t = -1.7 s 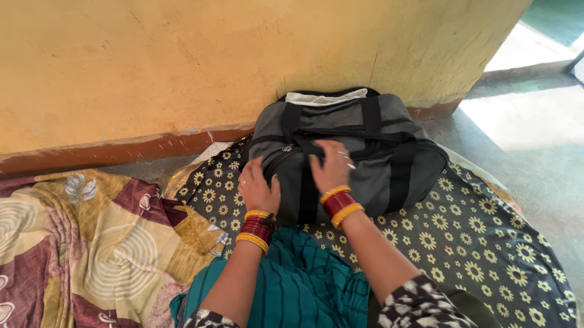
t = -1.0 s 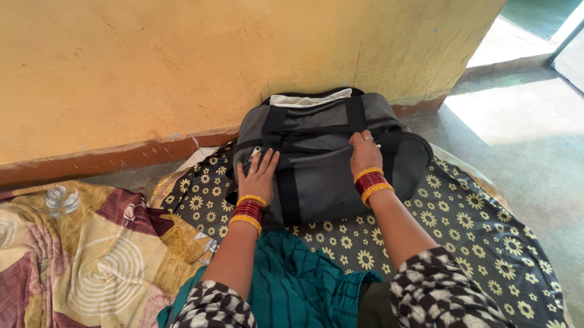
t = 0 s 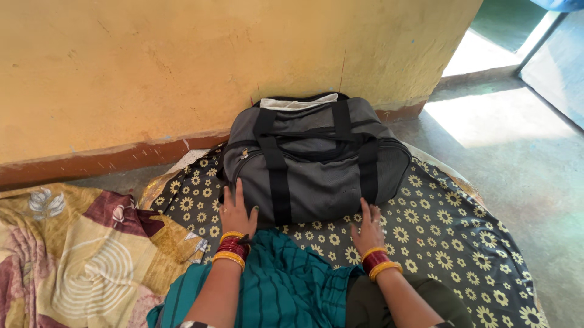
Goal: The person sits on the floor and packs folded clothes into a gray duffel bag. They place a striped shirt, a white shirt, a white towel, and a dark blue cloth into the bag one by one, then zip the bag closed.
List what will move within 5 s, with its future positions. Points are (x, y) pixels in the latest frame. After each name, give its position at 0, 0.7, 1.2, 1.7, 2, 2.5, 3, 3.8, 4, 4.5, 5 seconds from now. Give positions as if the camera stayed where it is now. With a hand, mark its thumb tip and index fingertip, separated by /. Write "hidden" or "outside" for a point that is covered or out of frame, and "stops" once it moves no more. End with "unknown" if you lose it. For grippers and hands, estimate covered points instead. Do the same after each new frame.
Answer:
gray duffel bag: (313, 159) (313, 159) (313, 159) (316, 160) (314, 163) (316, 161) (315, 163) (314, 161) (315, 167) (317, 177) (315, 171)
left hand: (256, 207)/(237, 178) (258, 209)/(245, 190) (272, 218)/(271, 184) (273, 201)/(273, 166) (267, 198)/(254, 164) (270, 194)/(253, 165) (274, 171)/(257, 144) (245, 163)/(240, 162) (243, 171)/(239, 171) (239, 179)/(231, 164) (309, 178)/(305, 172)
right hand: (352, 224)/(364, 195) (352, 230)/(363, 197) (359, 228)/(378, 197) (360, 187)/(366, 153) (368, 172)/(382, 141) (378, 173)/(388, 155) (374, 162)/(384, 135) (371, 149)/(387, 153) (373, 160)/(392, 159) (382, 169)/(390, 159) (345, 177)/(341, 165)

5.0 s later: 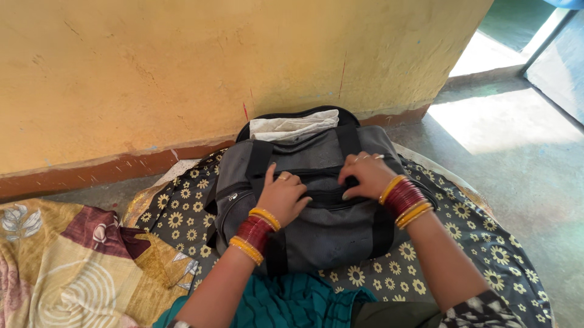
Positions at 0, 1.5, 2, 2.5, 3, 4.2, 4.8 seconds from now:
gray duffel bag: (315, 192) (318, 196) (317, 195) (319, 194) (319, 200) (318, 202) (321, 207)
left hand: (308, 201)/(303, 193) (302, 172)/(292, 142) (301, 184)/(294, 158) (302, 187)/(287, 155) (278, 158)/(277, 150) (287, 154)/(282, 142) (300, 162)/(284, 139)
right hand: (348, 198)/(343, 183) (329, 177)/(329, 171) (325, 160)/(330, 159) (306, 131)/(296, 110) (307, 146)/(304, 142) (305, 157)/(307, 145) (328, 149)/(335, 130)

